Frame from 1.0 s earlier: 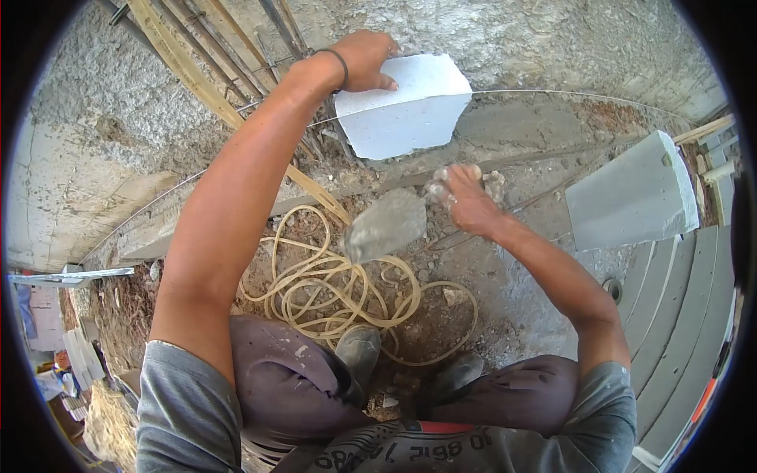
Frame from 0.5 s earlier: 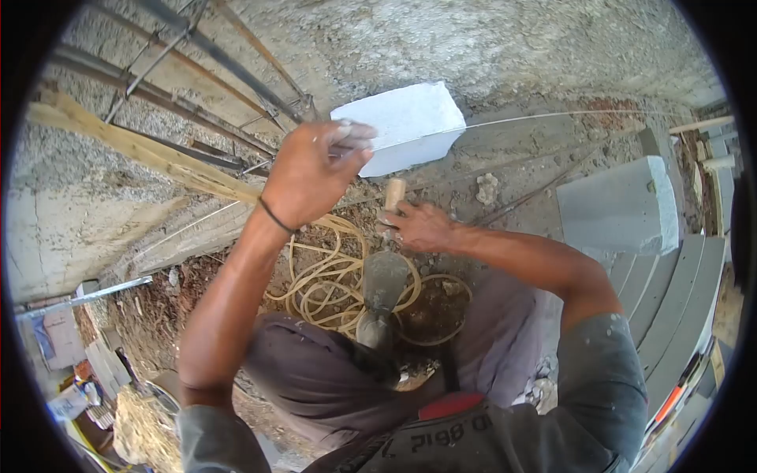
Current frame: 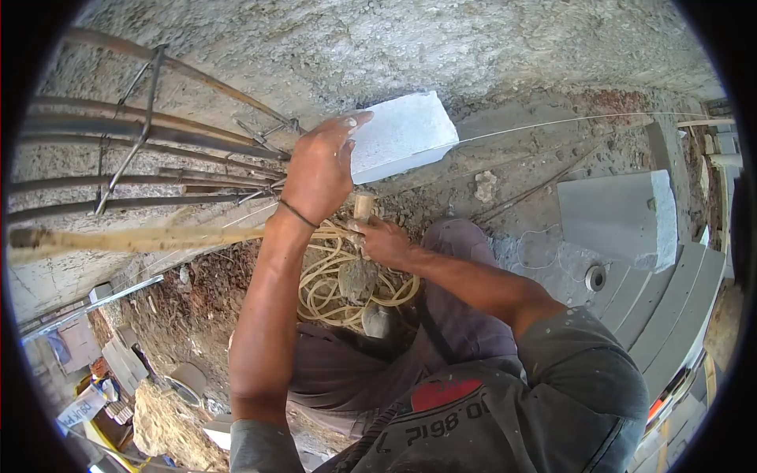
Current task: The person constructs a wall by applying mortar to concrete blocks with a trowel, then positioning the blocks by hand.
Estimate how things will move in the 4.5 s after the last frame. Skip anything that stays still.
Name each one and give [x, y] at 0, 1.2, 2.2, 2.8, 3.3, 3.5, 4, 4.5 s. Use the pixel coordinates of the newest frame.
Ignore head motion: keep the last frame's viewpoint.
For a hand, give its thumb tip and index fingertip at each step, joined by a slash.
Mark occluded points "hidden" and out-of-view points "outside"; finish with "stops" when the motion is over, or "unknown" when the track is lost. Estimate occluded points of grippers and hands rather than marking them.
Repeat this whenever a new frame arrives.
steel trowel with wooden handle: [358, 258] [368, 257] [375, 253] [386, 246] [388, 245] [387, 246] [380, 241] [455, 248]
left hand: [351, 141]/[366, 113] [356, 138]/[363, 108] [357, 139]/[363, 108] [368, 135]/[365, 103] [372, 136]/[362, 105] [373, 136]/[361, 105] [372, 133]/[357, 109] [370, 129]/[341, 115]
right hand: [369, 247]/[360, 238] [368, 239]/[355, 233] [388, 236]/[376, 227] [397, 227]/[392, 223] [401, 220]/[386, 212] [400, 221]/[389, 216] [395, 216]/[380, 209] [445, 220]/[439, 204]

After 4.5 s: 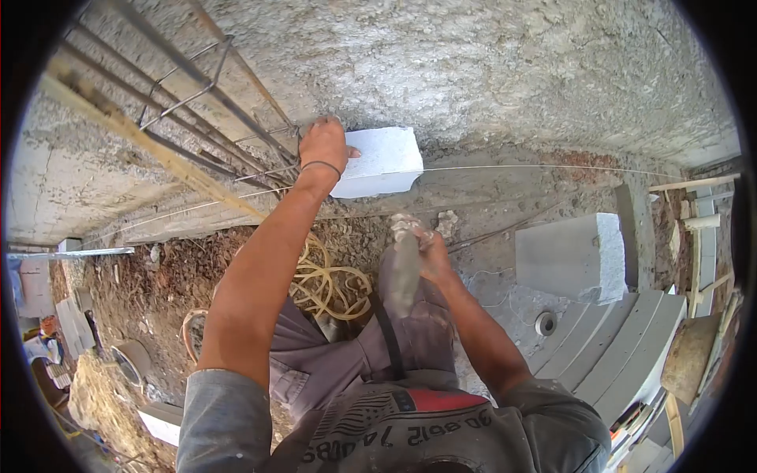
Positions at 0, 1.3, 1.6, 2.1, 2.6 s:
steel trowel with wooden handle: [406, 263] [398, 102] [488, 163] [511, 287] [506, 278]
left hand: [353, 148]/[334, 132] [356, 155]/[335, 141] [355, 153]/[337, 142] [362, 181]/[353, 146] [357, 179]/[354, 146]
right hand: [400, 236]/[399, 223] [366, 129]/[377, 123] [436, 172]/[448, 160] [481, 283]/[488, 277] [477, 278]/[481, 274]

